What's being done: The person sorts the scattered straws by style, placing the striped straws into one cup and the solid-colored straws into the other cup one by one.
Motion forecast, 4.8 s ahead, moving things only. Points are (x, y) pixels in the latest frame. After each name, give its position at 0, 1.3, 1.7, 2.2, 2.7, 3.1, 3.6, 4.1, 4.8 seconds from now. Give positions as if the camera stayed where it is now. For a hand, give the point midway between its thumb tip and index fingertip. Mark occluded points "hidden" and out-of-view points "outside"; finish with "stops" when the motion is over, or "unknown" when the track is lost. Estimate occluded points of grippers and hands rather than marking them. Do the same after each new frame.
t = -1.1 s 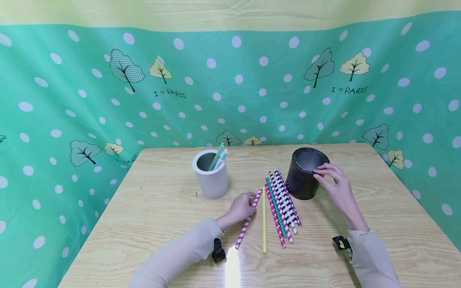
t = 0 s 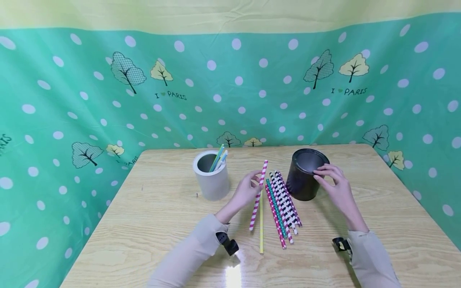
pink and white striped straw: (259, 195) (282, 151) (291, 150) (295, 154) (298, 160) (300, 163) stops
left hand: (261, 180) (278, 145) (286, 142) (288, 143) (291, 149) (284, 158) (280, 173) (274, 183) (265, 192)

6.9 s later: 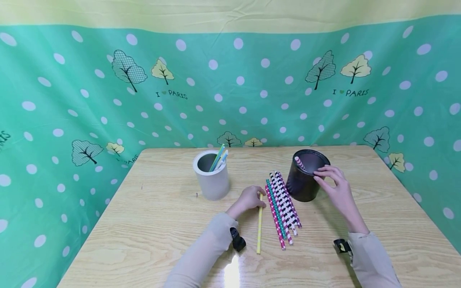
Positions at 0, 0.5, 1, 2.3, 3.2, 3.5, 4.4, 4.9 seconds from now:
yellow straw: (260, 221) (260, 219) (261, 212) (268, 185) (275, 160) (278, 152) (290, 153) (294, 156)
left hand: (264, 201) (263, 200) (261, 189) (262, 166) (267, 147) (269, 144) (281, 142) (284, 144)

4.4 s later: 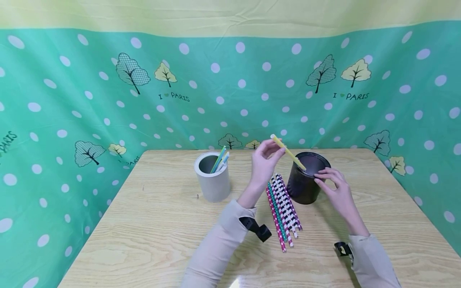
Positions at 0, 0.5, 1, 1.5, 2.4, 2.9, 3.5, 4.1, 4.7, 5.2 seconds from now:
yellow straw: (291, 155) (295, 158) (296, 158) (300, 163) stops
left hand: (282, 145) (285, 147) (288, 148) (282, 160) (270, 177) (268, 185) (267, 193) (268, 198) stops

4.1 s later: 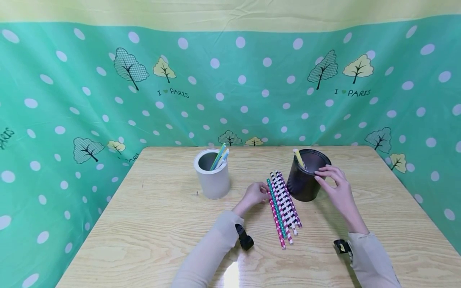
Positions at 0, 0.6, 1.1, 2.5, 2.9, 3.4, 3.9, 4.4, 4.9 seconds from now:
pink polka-dot straw: (275, 217) (275, 217) (269, 218) (264, 214) (265, 211) (266, 208) (268, 203) (271, 196) (273, 190)
left hand: (268, 195) (269, 197) (269, 198) (265, 192) (264, 187) (263, 185) (263, 179) (264, 174) (264, 168)

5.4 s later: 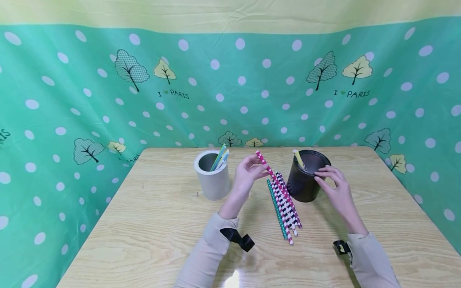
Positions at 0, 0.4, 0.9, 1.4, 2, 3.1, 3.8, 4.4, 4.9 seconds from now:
pink polka-dot straw: (275, 180) (275, 171) (277, 160) (280, 156) (291, 159) (306, 163) stops
left hand: (263, 162) (261, 156) (260, 152) (262, 150) (277, 152) (284, 167) (276, 177) (273, 182) (270, 184)

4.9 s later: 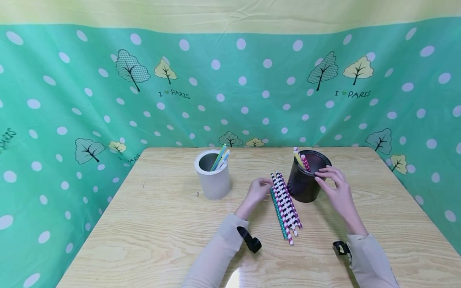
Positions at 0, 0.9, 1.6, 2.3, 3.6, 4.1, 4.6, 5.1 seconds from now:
teal patterned straw: (277, 210) (277, 210) (277, 210) (277, 210) (273, 209) (272, 209) (269, 205) (270, 199)
left hand: (271, 184) (272, 193) (272, 196) (273, 196) (272, 197) (271, 195) (266, 189) (264, 181)

